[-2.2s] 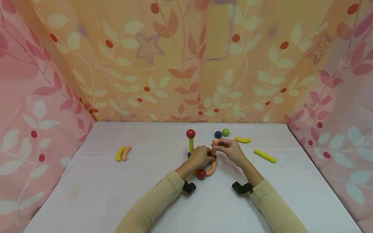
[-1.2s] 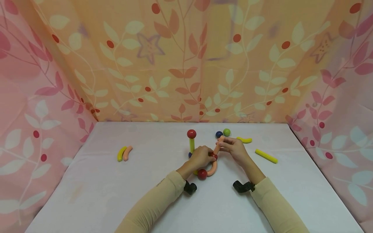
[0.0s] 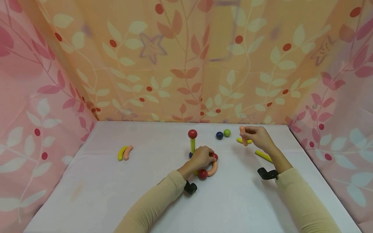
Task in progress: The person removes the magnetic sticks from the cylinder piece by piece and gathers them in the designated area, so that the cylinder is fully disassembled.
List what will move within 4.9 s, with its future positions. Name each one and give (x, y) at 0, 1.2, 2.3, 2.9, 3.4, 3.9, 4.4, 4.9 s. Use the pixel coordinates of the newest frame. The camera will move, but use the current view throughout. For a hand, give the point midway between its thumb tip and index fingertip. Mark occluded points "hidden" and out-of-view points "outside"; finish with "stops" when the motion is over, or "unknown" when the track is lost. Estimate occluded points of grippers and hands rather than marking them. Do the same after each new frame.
straight pink magnetic stick: (244, 136) (267, 150) stops
left hand: (215, 157) (215, 157) (217, 155) (198, 158) (190, 142) (195, 141) stops
right hand: (241, 132) (264, 149) (256, 139) (233, 134) (202, 130) (189, 135) (190, 138) (192, 133)

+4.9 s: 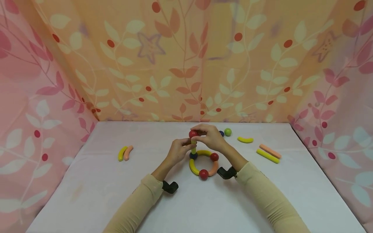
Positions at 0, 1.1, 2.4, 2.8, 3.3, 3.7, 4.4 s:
red magnetic ball: (193, 135) (213, 122) (212, 129) stops
left hand: (195, 143) (196, 144) (197, 143) (197, 144) (196, 144) (196, 144) (194, 151)
right hand: (191, 133) (210, 122) (210, 131) (210, 131) (205, 132) (199, 137) (192, 143)

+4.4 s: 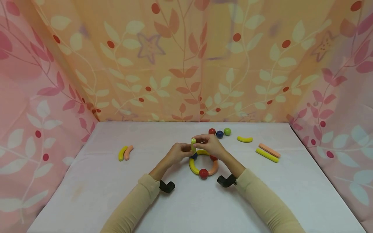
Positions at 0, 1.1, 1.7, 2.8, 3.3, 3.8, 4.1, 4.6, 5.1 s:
straight lime-green magnetic stick: (194, 146) (194, 145) (200, 142) (237, 141) (251, 146) (259, 156) (259, 159) (263, 161) (267, 163)
right hand: (192, 143) (193, 142) (198, 138) (233, 140) (250, 148) (259, 159) (260, 161) (254, 158) (229, 150)

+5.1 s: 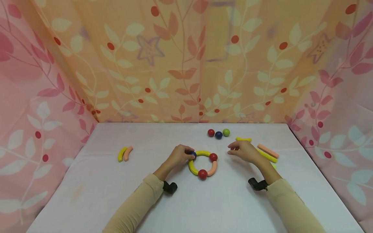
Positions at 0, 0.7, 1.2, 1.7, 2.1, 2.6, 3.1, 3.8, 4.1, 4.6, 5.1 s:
dark blue magnetic ball: (193, 155) (192, 156) (193, 156) (194, 157) (193, 157) (193, 157) (193, 159) (191, 164) (189, 166) stops
curved yellow magnetic stick: (192, 168) (192, 168) (193, 169) (194, 170) (193, 170) (192, 170) (193, 171) (195, 176) stops
right hand: (228, 151) (204, 152) (204, 154) (198, 155) (197, 155) (198, 154) (206, 154) (208, 160) (206, 159) stops

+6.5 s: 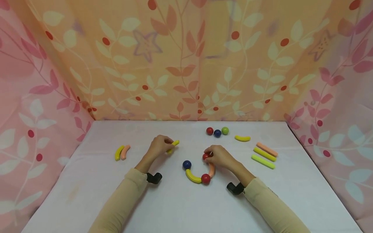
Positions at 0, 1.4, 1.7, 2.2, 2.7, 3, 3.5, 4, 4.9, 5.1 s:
curved yellow magnetic stick: (172, 146) (131, 145) (131, 146) (130, 148) stops
dark blue magnetic ball: (186, 165) (186, 165) (186, 165) (186, 165) (186, 165) (186, 165) (187, 165) (187, 165) (179, 152) (178, 151)
left hand: (173, 146) (128, 148) (128, 148) (139, 144) (171, 154) (182, 161) (189, 166) (190, 166) (180, 152) (179, 150)
right hand: (204, 158) (204, 159) (204, 159) (204, 158) (202, 162) (197, 168) (193, 181) stops

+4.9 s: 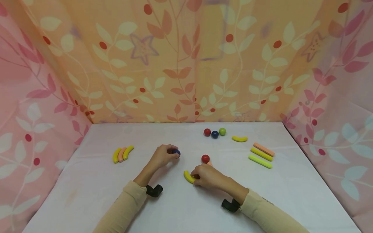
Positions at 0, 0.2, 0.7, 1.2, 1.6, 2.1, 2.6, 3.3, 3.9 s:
dark blue magnetic ball: (176, 153) (175, 152) (178, 145) (187, 137) (192, 134) (193, 133) (193, 139) stops
left hand: (178, 153) (177, 151) (181, 145) (189, 136) (194, 134) (195, 134) (190, 134) (186, 160) (187, 167)
right hand: (191, 182) (193, 182) (197, 183) (199, 184) (200, 184) (200, 184) (200, 184) (201, 180) (198, 178)

